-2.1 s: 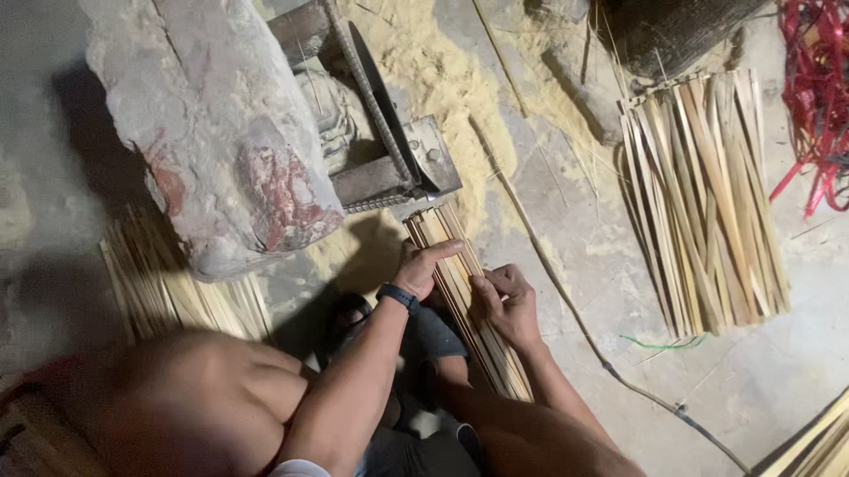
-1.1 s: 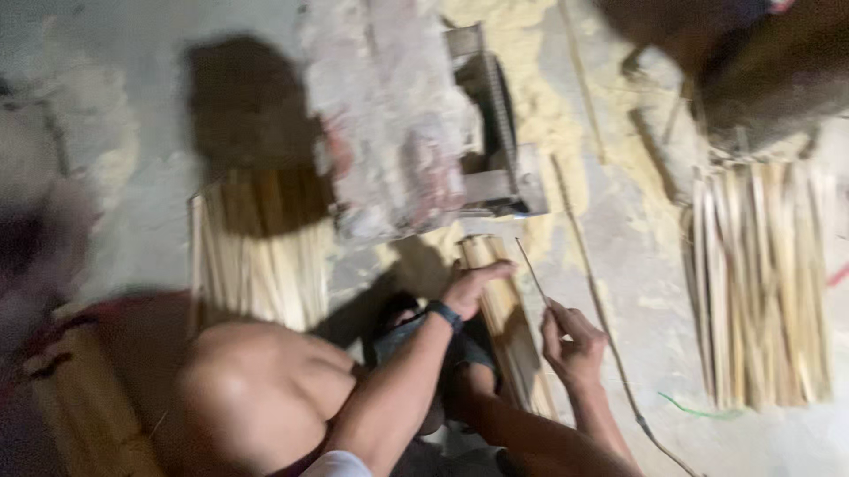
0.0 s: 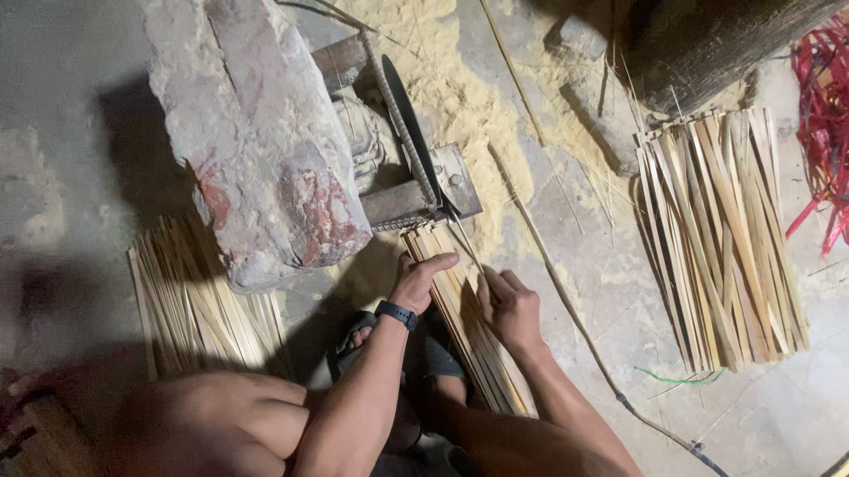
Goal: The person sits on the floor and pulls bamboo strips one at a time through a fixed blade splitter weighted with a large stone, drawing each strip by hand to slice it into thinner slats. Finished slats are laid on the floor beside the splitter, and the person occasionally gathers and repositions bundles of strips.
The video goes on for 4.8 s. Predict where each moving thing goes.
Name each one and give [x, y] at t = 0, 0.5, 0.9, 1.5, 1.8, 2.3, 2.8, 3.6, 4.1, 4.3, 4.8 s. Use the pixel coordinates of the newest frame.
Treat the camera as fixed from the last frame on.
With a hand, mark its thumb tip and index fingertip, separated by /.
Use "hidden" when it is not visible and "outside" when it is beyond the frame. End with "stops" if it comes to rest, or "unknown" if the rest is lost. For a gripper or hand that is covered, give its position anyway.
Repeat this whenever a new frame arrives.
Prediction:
right hand: [483, 279]/[481, 268] [486, 273]/[492, 255] [475, 255]/[471, 248] [480, 263]/[478, 261] [477, 257]/[475, 243] [473, 253]/[472, 244] [479, 293]/[479, 279] [476, 290]/[480, 271] [470, 244]/[462, 247] [471, 244]/[466, 242] [471, 255]/[467, 241]

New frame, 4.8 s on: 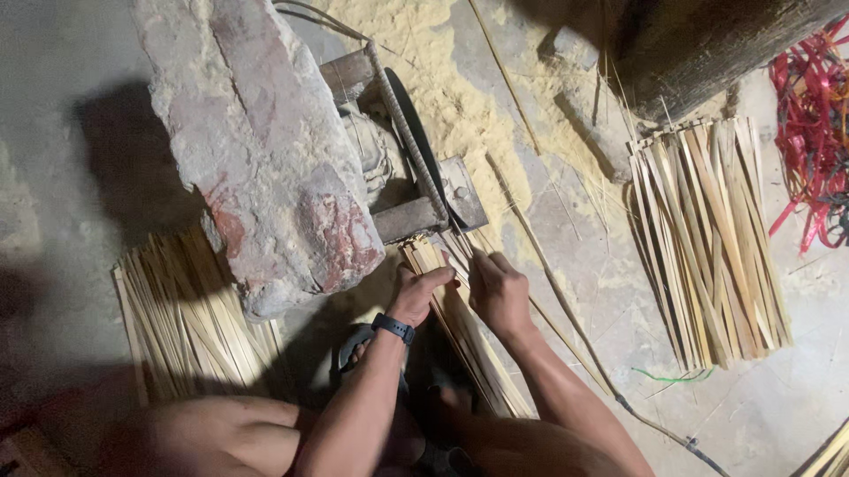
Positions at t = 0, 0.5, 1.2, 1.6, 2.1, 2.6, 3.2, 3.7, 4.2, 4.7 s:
right hand: [476, 267]/[472, 254] [487, 304]/[482, 291] [481, 300]/[478, 289] [468, 262]/[469, 245] [477, 272]/[473, 266] [481, 305]/[479, 296] [491, 279]/[490, 264] [466, 260]/[465, 243] [479, 282]/[474, 270] [476, 304]/[477, 288]

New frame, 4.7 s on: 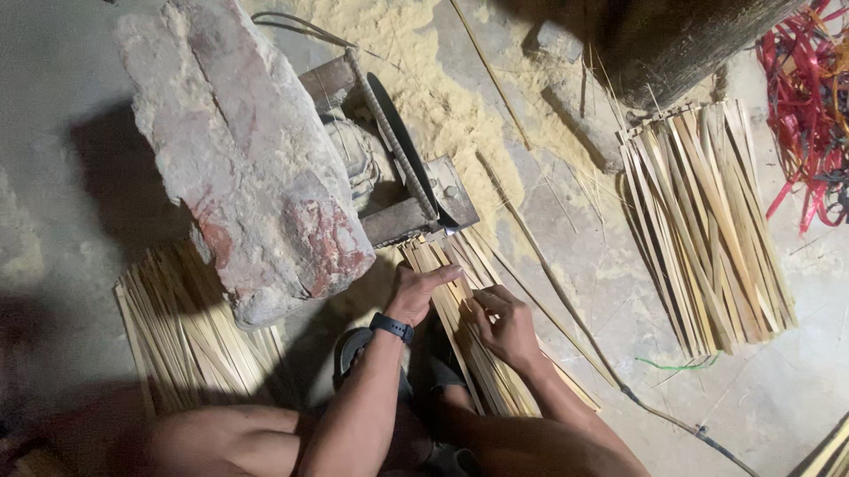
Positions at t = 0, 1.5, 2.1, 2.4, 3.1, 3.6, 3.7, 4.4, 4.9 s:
right hand: [474, 301]/[474, 285] [477, 279]/[472, 269] [478, 290]/[473, 287] [464, 260]/[461, 248] [505, 299]/[496, 293] [482, 308]/[476, 296] [485, 310]/[479, 300] [486, 284]/[483, 271] [490, 289]/[488, 272]

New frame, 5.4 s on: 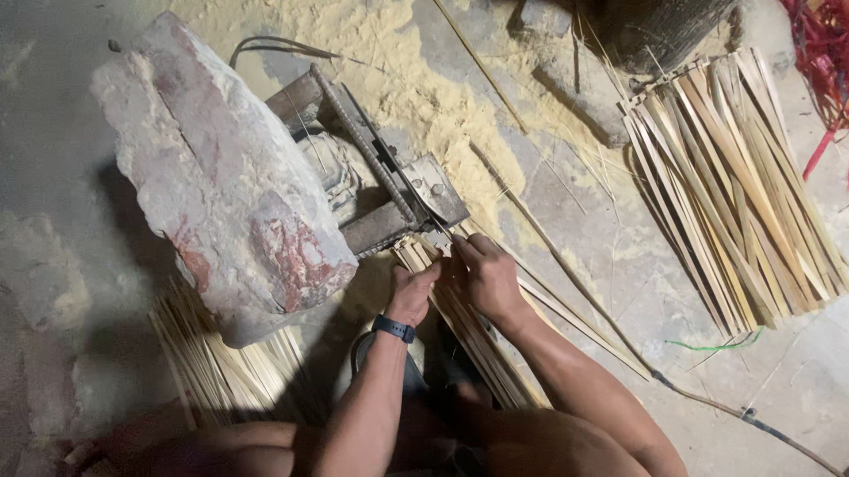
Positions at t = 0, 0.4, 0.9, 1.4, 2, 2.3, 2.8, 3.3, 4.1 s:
left hand: [443, 262]/[441, 251] [453, 266]/[454, 268] [444, 265]/[446, 260] [445, 262]/[445, 253] [445, 282]/[451, 276] [446, 270]/[454, 268] [445, 252]/[446, 251] [442, 263]/[439, 248] [440, 269]/[439, 256]
right hand: [460, 265]/[456, 242] [489, 302]/[485, 281] [481, 283]/[474, 268] [487, 286]/[481, 263] [487, 301]/[487, 274] [501, 296]/[495, 281] [492, 289]/[487, 266] [464, 262]/[456, 235] [476, 305]/[474, 295]

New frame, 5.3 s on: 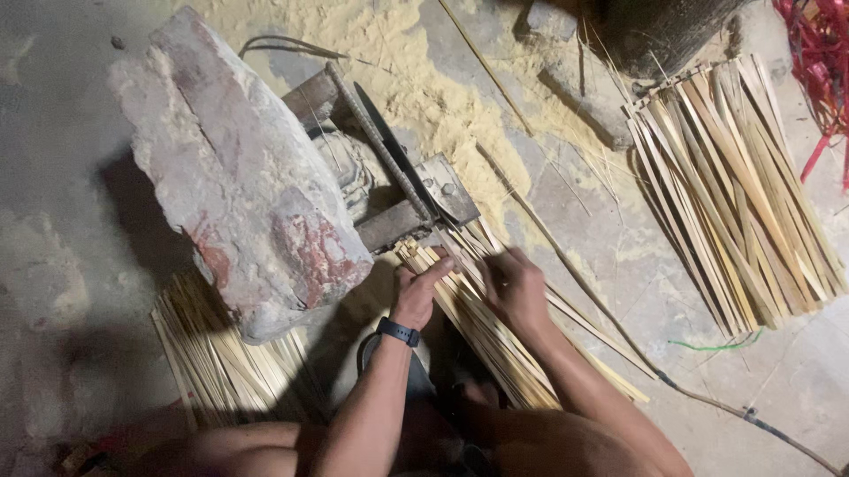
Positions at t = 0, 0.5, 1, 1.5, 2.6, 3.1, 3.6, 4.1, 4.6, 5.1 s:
thin bamboo strip: hidden hidden hidden hidden hidden hidden [515, 305] [505, 290] [513, 292] hidden
left hand: [448, 264]/[445, 253] [453, 259]/[450, 247] [458, 260]/[459, 252] [454, 258]/[437, 256] [456, 275]/[457, 247] [462, 276]/[462, 264] [456, 270]/[458, 257] [448, 259]/[449, 250] [453, 265]/[453, 252] [464, 270]/[461, 258]
right hand: [482, 262]/[484, 258] [472, 255]/[468, 244] [495, 288]/[488, 286] [494, 274]/[492, 263] [482, 308]/[478, 300] [484, 306]/[485, 298] [500, 293]/[494, 279] [461, 242]/[461, 239] [493, 272]/[486, 266] [491, 299]/[495, 281]

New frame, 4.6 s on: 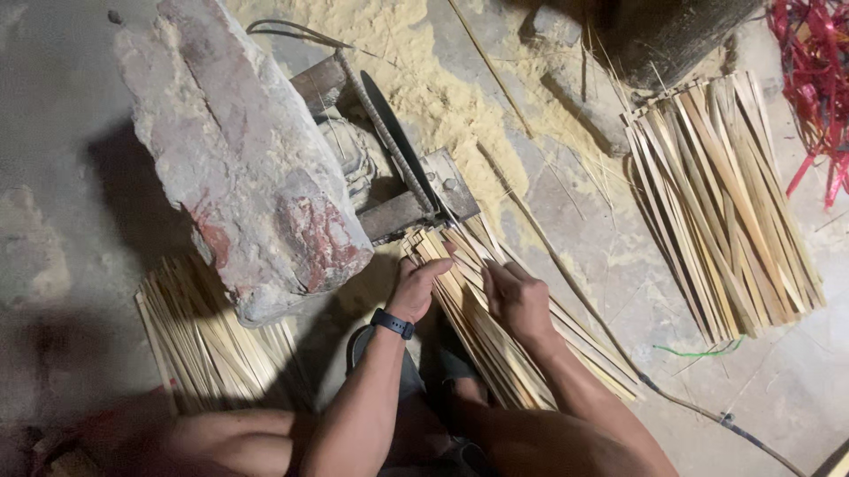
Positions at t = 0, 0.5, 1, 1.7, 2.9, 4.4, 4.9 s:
right hand: [488, 271]/[481, 265] [486, 296]/[490, 279] [481, 264]/[477, 256] [481, 264]/[475, 256] [478, 263]/[474, 243] [465, 249]/[463, 247] [486, 271]/[480, 256]

